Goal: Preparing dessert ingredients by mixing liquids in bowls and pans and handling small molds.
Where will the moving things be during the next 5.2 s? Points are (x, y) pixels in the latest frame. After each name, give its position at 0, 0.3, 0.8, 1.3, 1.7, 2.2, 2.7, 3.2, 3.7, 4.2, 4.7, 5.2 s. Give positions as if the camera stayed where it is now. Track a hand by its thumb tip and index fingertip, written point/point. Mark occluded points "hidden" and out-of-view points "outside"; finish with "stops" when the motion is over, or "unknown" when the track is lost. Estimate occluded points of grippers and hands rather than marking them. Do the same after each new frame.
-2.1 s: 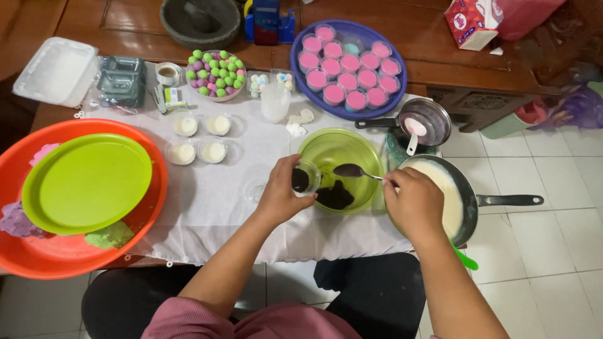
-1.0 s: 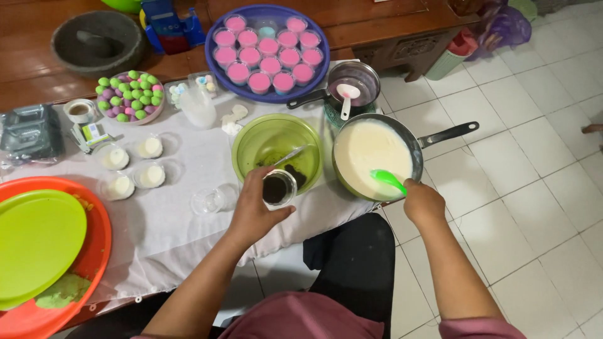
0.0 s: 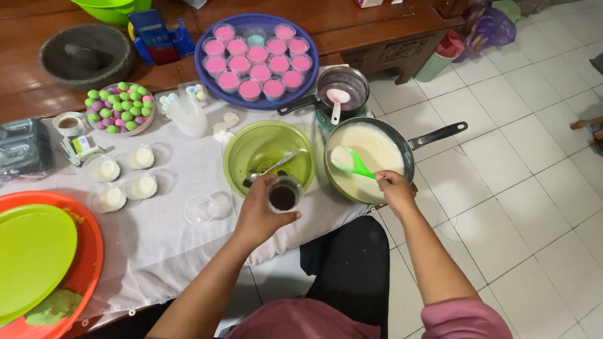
green plastic ladle: (358, 166) (385, 160) (403, 153) (385, 156) (384, 156) (383, 159) (384, 159) (403, 157) (378, 178) (400, 156) (327, 150) (161, 134)
small clear dessert cup with filling: (284, 196) (320, 169) (366, 156) (357, 155) (357, 157) (358, 156) (358, 158) (353, 157) (328, 160) (356, 165) (295, 160) (163, 186)
left hand: (299, 217)/(275, 177) (334, 185)/(319, 149) (378, 173)/(366, 139) (369, 172)/(356, 140) (368, 174)/(357, 138) (368, 174)/(356, 136) (370, 177)/(357, 139) (363, 175)/(348, 140) (339, 177)/(323, 142) (368, 183)/(352, 149) (310, 174)/(288, 142) (186, 189)/(147, 176)
right hand: (376, 176)/(375, 175) (402, 176)/(401, 172) (427, 170)/(423, 162) (415, 177)/(408, 171) (416, 181)/(408, 175) (414, 186)/(406, 180) (413, 186)/(406, 180) (419, 183)/(418, 178) (400, 194)/(398, 190) (423, 178)/(419, 173) (356, 165)/(352, 160) (206, 138)/(203, 134)

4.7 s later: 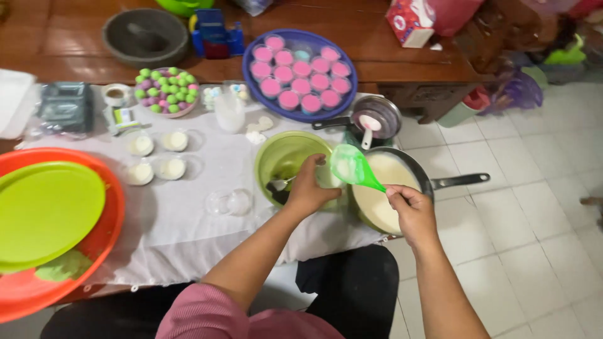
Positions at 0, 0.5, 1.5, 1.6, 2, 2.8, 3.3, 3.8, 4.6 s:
green plastic ladle: (360, 172) (221, 124) (187, 125) (188, 126) (209, 121) (376, 129) (403, 192) (392, 207) (392, 208)
small clear dessert cup with filling: (328, 175) (199, 172) (178, 190) (179, 190) (176, 190) (159, 196) (164, 206) (156, 204) (154, 197)
left hand: (341, 191)/(325, 157) (219, 180)/(185, 160) (196, 198)/(158, 180) (196, 198)/(159, 180) (196, 197)/(156, 182) (182, 199)/(141, 191) (182, 206)/(146, 197) (175, 204)/(136, 197) (173, 208)/(131, 193)
right hand: (387, 193)/(383, 187) (248, 136)/(245, 132) (211, 126)/(208, 124) (211, 128)/(208, 127) (233, 130)/(231, 129) (394, 150)/(393, 148) (417, 208)/(419, 203) (418, 232)/(406, 220) (220, 203)/(216, 194)

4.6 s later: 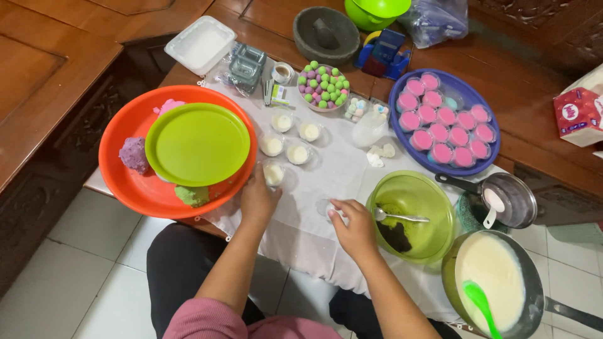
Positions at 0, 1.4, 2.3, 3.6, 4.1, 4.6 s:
small clear dessert cup with filling: (272, 175) (339, 140) stops
left hand: (280, 192)/(258, 163) (320, 143)/(309, 112) (320, 144)/(310, 122) (296, 159)/(296, 163) (275, 153)/(281, 154) (330, 216)/(318, 183)
right hand: (329, 212)/(329, 202) (352, 149)/(349, 154) (376, 194)/(382, 183) (405, 237)/(406, 222) (403, 236)/(404, 219) (403, 239)/(409, 225)

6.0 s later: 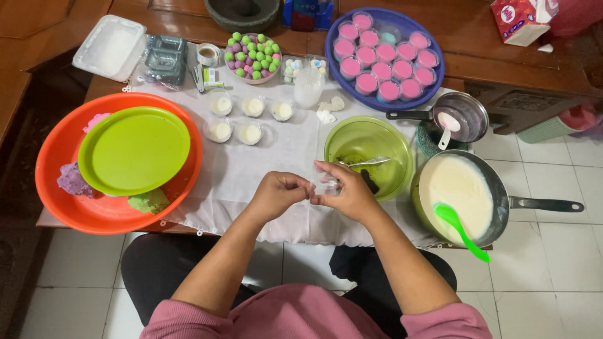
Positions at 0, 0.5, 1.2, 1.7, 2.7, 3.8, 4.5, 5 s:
empty clear lidded cup: (325, 186) (318, 190) (308, 199) (310, 198) (305, 203) (294, 211) stops
left hand: (307, 193)/(311, 190) (306, 197)/(315, 194) (293, 206)/(300, 206) (298, 198)/(302, 199) (289, 213)/(294, 207) (276, 210)/(283, 208) (277, 214)/(285, 212) (282, 213)/(290, 218)
right hand: (310, 204)/(315, 163) (313, 206)/(313, 172) (304, 216)/(302, 184) (300, 215)/(305, 183) (294, 222)/(299, 191) (280, 224)/(292, 198) (285, 217)/(288, 197) (292, 215)/(296, 195)

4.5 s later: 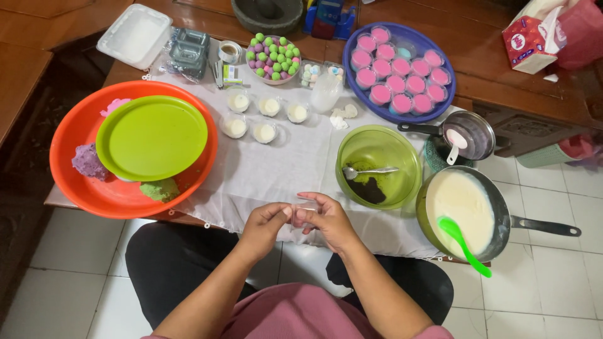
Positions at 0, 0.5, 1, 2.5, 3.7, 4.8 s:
empty clear lidded cup: (303, 211) (307, 214) (304, 214) (278, 197) (299, 213) (292, 184)
left hand: (289, 210)/(296, 209) (294, 210)/(301, 215) (291, 209)/(299, 215) (297, 203)/(292, 182) (302, 229)/(304, 187) (298, 194)/(278, 182)
right hand: (296, 214)/(300, 195) (302, 213)/(307, 195) (298, 213)/(304, 195) (301, 203)/(296, 206) (302, 221)/(297, 220) (309, 183)/(309, 183)

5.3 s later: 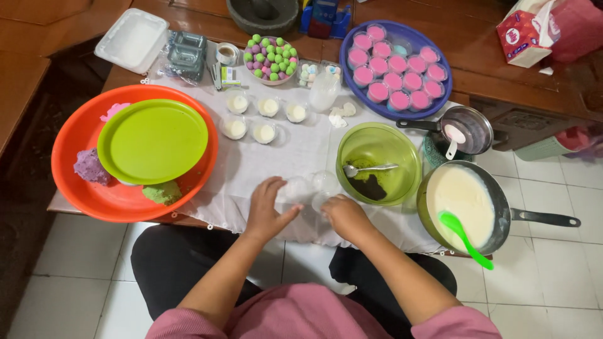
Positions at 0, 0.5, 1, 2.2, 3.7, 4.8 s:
metal spoon: (369, 169) (369, 169) (369, 169) (368, 159) (382, 176) (385, 170)
empty clear lidded cup: (322, 202) (309, 222) (320, 203) (330, 200) stops
translucent green mixing bowl: (379, 164) (379, 164) (379, 164) (376, 162) (373, 150) (373, 155)
left hand: (298, 207)/(286, 182) (311, 238)/(303, 193) (288, 201)/(272, 189) (338, 163)/(331, 153) (335, 153)/(330, 133) (305, 136)/(309, 131)
right hand: (326, 215)/(322, 212) (311, 222)/(311, 217) (322, 214)/(319, 209) (388, 169)/(379, 160) (396, 194)/(387, 185) (399, 189)/(393, 180)

